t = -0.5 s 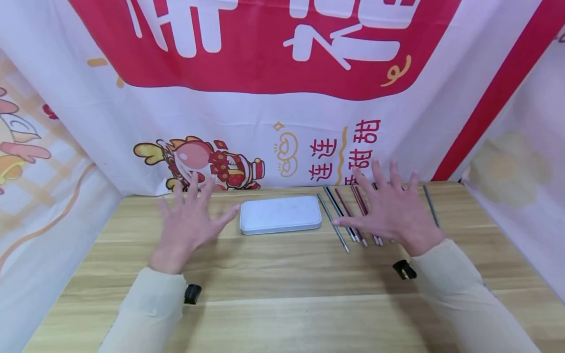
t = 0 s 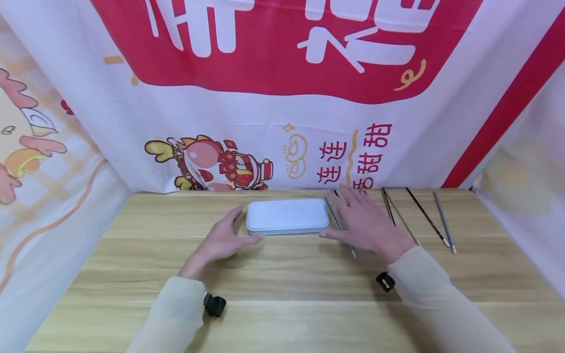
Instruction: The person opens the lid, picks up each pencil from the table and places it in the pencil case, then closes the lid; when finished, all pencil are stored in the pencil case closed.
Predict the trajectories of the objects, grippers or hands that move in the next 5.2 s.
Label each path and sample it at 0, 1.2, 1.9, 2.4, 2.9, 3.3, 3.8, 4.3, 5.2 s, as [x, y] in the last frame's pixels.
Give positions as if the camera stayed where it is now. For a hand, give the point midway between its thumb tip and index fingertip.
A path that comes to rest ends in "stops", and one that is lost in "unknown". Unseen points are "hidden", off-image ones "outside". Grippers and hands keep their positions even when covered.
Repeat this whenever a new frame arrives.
right hand: [320, 211] [282, 220] [274, 224] [277, 224] [312, 215] [314, 216] [314, 212] [314, 189] [317, 186]

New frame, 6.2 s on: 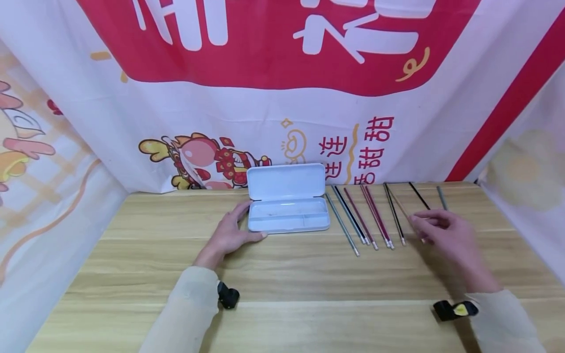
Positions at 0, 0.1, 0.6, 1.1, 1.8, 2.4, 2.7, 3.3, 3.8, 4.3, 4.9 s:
light teal pencil: [442, 199] [442, 199] [442, 199] [442, 199] [450, 222] [451, 219] [452, 218] [461, 216] [470, 202] [445, 195] [389, 200]
right hand: [407, 215] [418, 216] [454, 226] [453, 230] [450, 236] [456, 236] [455, 236] [459, 231] [464, 221] [443, 220] [405, 220]

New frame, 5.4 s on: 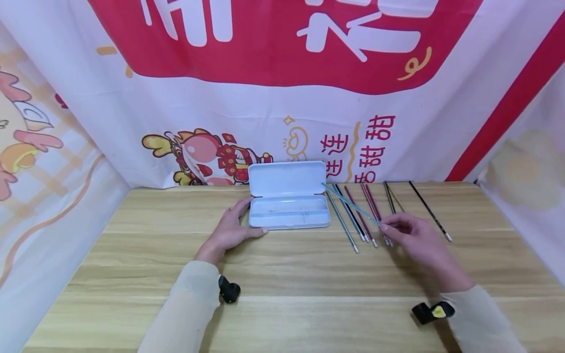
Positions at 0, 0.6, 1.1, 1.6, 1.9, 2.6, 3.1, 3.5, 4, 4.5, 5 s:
light teal pencil: [352, 205] [322, 200] [301, 203] [294, 208] [290, 210] stops
right hand: [374, 223] [349, 210] [327, 204] [315, 203] [310, 204] [309, 207] [309, 207] [316, 197] [348, 193] [386, 211] [422, 213]

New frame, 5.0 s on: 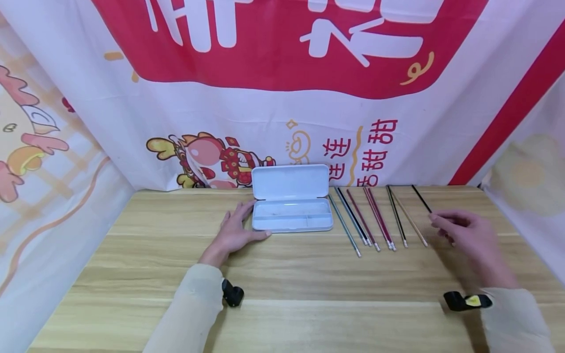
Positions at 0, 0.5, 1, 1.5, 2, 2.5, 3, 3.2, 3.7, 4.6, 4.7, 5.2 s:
black pencil with silver lettering: [424, 201] [424, 201] [424, 201] [437, 215] [429, 212] [421, 211] [423, 213] [429, 213] [431, 208] [423, 200] [424, 201] [417, 202]
right hand: [424, 216] [443, 227] [445, 228] [443, 235] [444, 237] [444, 239] [442, 239] [443, 239] [448, 231] [439, 225] stops

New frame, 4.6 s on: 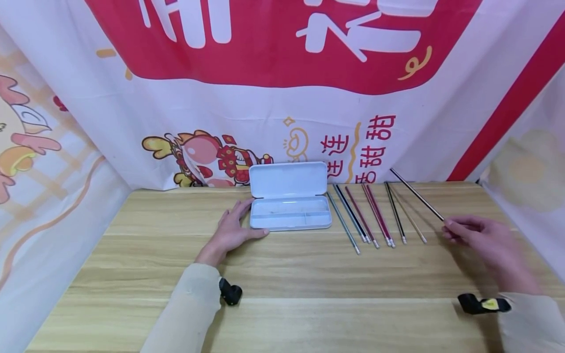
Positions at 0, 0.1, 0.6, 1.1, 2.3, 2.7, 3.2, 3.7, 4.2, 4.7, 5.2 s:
black pencil with silver lettering: [419, 196] [419, 196] [413, 198] [376, 203] [307, 204] [298, 204] [291, 208] [287, 211] stops
right hand: [438, 222] [437, 221] [438, 219] [406, 215] [336, 202] [326, 200] [318, 204] [315, 207] stops

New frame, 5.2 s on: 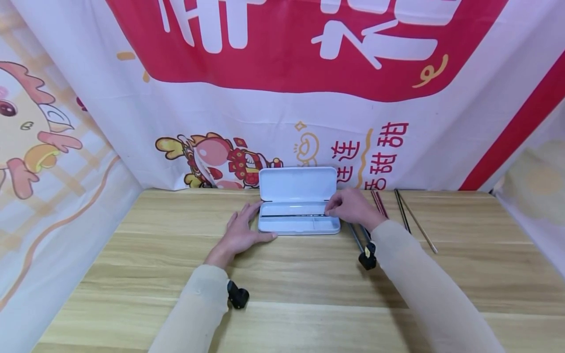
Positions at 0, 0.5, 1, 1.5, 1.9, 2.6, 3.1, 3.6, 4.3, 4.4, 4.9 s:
gold pencil: [418, 223] [418, 223] [418, 223] [418, 223] [418, 223] [418, 223] [426, 225] [430, 226] stops
right hand: [322, 213] [328, 209] [348, 210] [365, 220] [383, 226] [427, 239] [432, 244] stops

